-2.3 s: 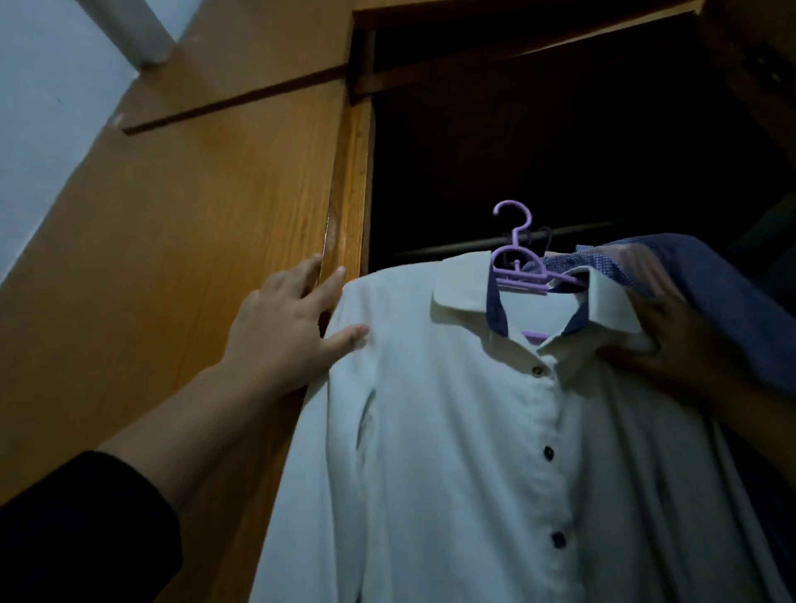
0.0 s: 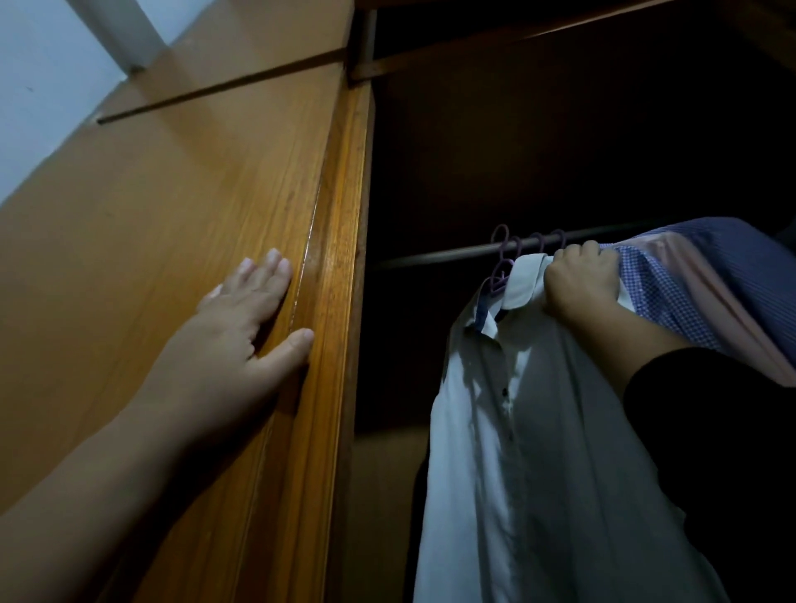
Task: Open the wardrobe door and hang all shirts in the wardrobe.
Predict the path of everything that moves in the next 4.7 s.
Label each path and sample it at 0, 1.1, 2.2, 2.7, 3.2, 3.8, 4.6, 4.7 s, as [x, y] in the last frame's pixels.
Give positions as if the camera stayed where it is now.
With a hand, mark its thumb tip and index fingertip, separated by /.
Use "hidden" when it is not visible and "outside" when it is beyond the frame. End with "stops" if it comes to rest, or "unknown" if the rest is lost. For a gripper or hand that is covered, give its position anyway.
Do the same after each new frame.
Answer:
white shirt with navy collar lining: [541, 448] [589, 507] hidden hidden hidden hidden hidden hidden
left hand: [303, 341]/[297, 242] [305, 350]/[292, 270] unknown
right hand: [557, 281]/[566, 258] [592, 354]/[597, 306] unknown

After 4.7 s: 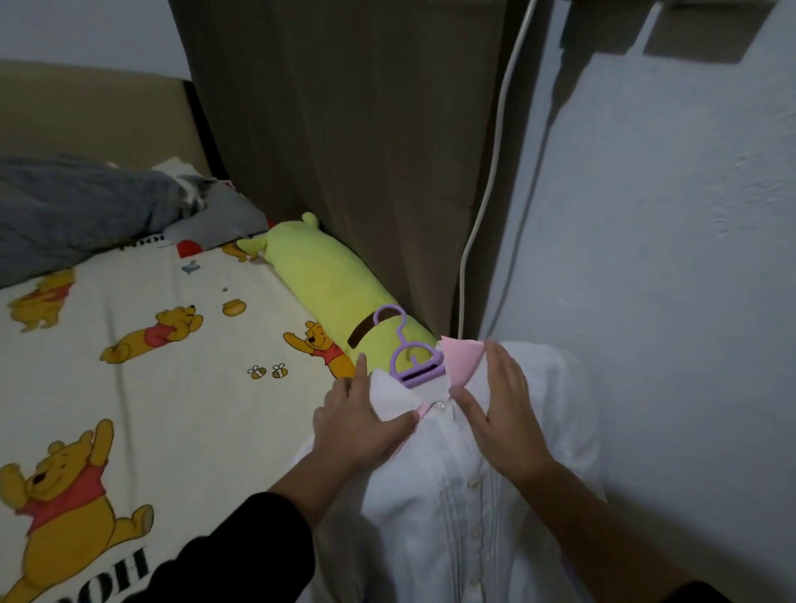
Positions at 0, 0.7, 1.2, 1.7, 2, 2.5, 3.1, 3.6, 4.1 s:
white shirt with pink-trimmed collar: [460, 510] outside outside [433, 570] [439, 555] [436, 584] outside outside outside
blue striped shirt: outside outside outside [555, 391] [528, 377] [421, 334] [456, 291] [358, 293] [500, 247]
left hand: [418, 405]/[359, 349] [457, 417]/[412, 296] [501, 409]/[474, 371] [409, 422]/[391, 419] [410, 389]/[377, 387] [384, 311]/[370, 270] [426, 265]/[423, 219] [540, 375]/[550, 192] unknown
right hand: [452, 384]/[486, 336] [463, 379]/[517, 295] [536, 484]/[539, 411] [448, 453]/[450, 403] [454, 443]/[457, 383] [484, 401]/[494, 321] [522, 352]/[554, 258] [568, 330]/[629, 221] unknown

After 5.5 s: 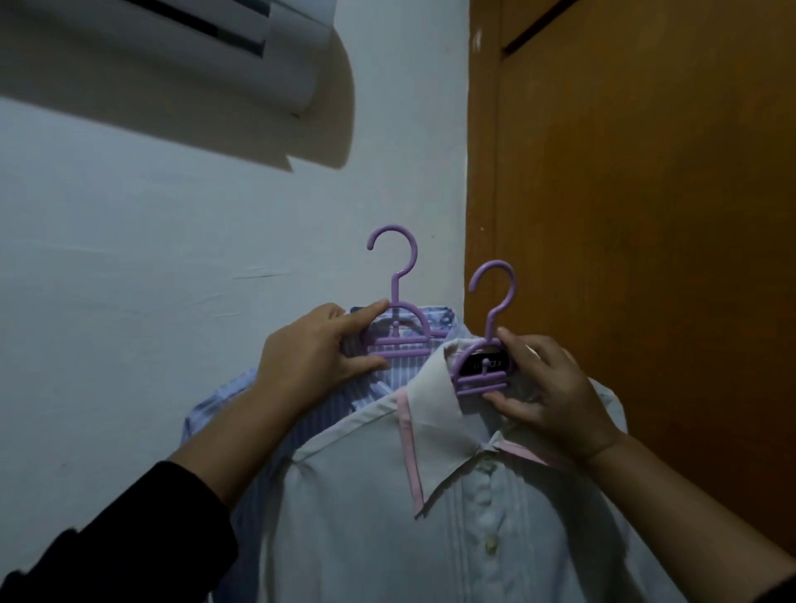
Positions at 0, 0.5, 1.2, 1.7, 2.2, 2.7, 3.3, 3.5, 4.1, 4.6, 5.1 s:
white shirt with pink-trimmed collar: [466, 522] [571, 461] outside outside outside outside outside outside outside outside outside
blue striped shirt: [323, 416] [401, 387] [630, 369] [712, 374] [663, 300] [661, 284] [703, 340] [718, 336] outside outside outside
left hand: [388, 359]/[384, 296] [487, 309]/[482, 261] [695, 271]/[683, 217] outside outside outside outside/[769, 177] outside/[769, 171] outside/[778, 157] outside outside
right hand: [487, 387]/[497, 324] [615, 352]/[628, 289] outside outside outside outside outside outside outside outside outside

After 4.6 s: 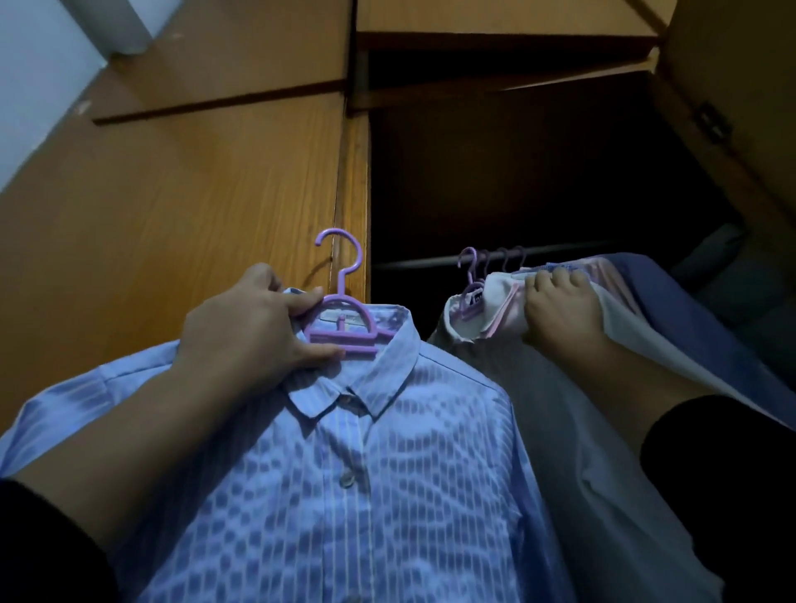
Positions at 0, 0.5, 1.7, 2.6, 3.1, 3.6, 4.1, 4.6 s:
white shirt with pink-trimmed collar: [585, 441] [539, 375] [573, 416] [671, 396] stops
blue striped shirt: [348, 491] [380, 431] [392, 460] [444, 529] [543, 504] [544, 483] [522, 444] [485, 420]
left hand: [348, 350]/[325, 288] [379, 330]/[352, 276] [392, 344]/[362, 289] [395, 355]/[355, 280] [333, 354]/[316, 302] [334, 363]/[315, 314] [335, 367]/[316, 317] [339, 365]/[322, 309]
right hand: [538, 329]/[541, 296] [502, 284]/[505, 263] [534, 325]/[529, 289] [535, 424]/[551, 343] [650, 418]/[672, 336] [592, 385]/[628, 321] [510, 322]/[529, 265] [483, 307]/[507, 268]

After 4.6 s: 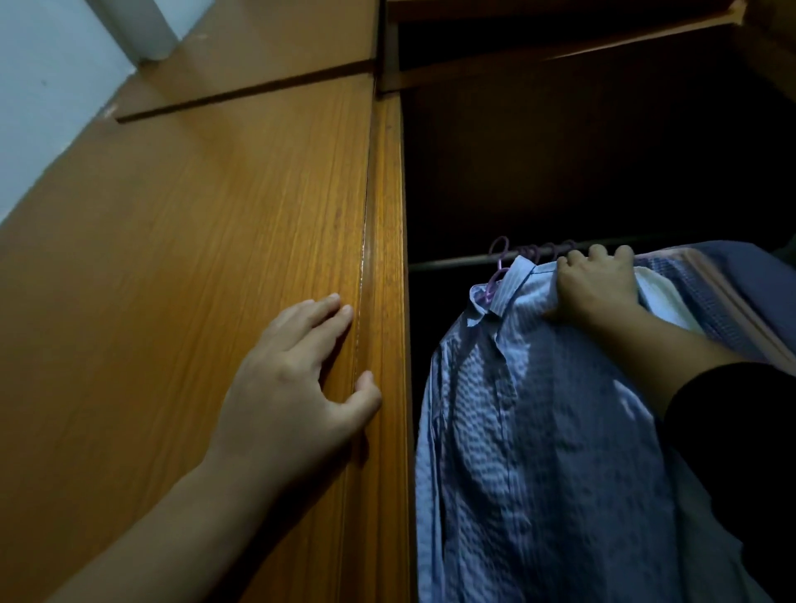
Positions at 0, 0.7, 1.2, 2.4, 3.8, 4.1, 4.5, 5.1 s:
blue striped shirt: [547, 441] [543, 432] [548, 451] [775, 540] [775, 540] [775, 540] [775, 540] hidden
wooden wardrobe door with sticker: [775, 27] [775, 27] [775, 27] [775, 27] hidden hidden hidden outside
right hand: [536, 307]/[564, 260] [538, 291]/[550, 268] [561, 315]/[568, 262] unknown

